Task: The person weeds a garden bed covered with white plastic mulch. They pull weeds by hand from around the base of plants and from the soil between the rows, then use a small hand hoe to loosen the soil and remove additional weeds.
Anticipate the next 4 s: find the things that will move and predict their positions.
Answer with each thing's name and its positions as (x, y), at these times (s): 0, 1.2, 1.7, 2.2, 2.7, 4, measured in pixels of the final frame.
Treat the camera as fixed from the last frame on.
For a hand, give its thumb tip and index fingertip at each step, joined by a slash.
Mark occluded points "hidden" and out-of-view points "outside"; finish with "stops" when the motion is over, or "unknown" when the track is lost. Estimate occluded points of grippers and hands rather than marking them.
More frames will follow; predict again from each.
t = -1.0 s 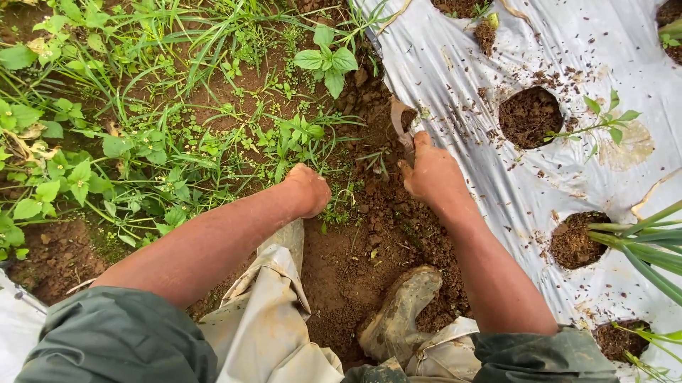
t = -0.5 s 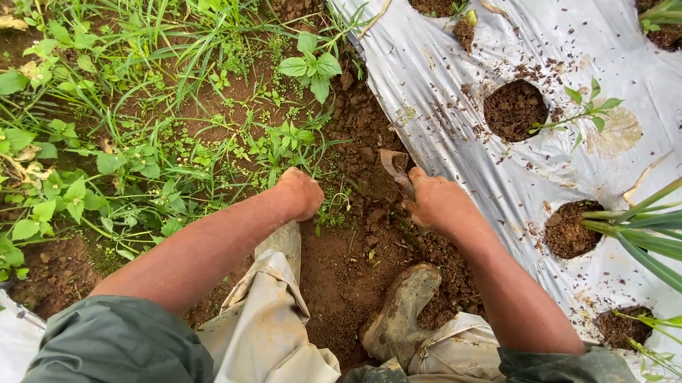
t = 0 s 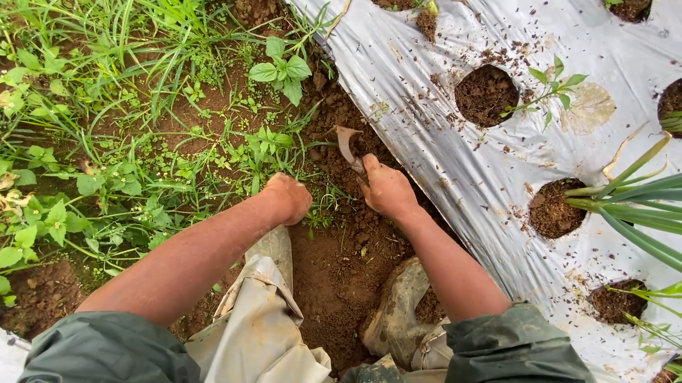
small hand hoe: (355, 162) (375, 228) (348, 272) stops
right hand: (365, 186)/(367, 166) (357, 246)/(366, 239) (373, 271)/(372, 259) (375, 219)/(378, 212) (370, 230)/(371, 227) (425, 228)/(427, 225)

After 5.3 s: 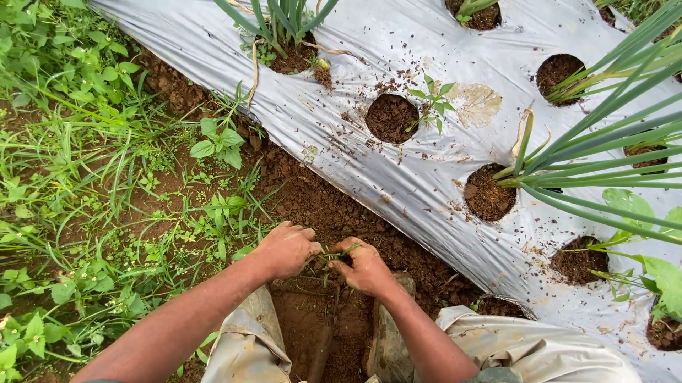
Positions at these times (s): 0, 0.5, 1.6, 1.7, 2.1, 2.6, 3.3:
bunch of small leafy weeds: (329, 256) (315, 219) (329, 150) (358, 173) (507, 238) outside outside
left hand: (319, 253)/(310, 253) (301, 221)/(296, 223) (272, 233)/(277, 199) (280, 238)/(287, 198) (318, 234)/(333, 202) (400, 282)/(410, 257) (400, 289)/(403, 261)
right hand: (333, 262)/(331, 253) (326, 224)/(327, 214) (352, 150)/(350, 146) (380, 175)/(371, 168) (530, 255)/(529, 232) outside outside

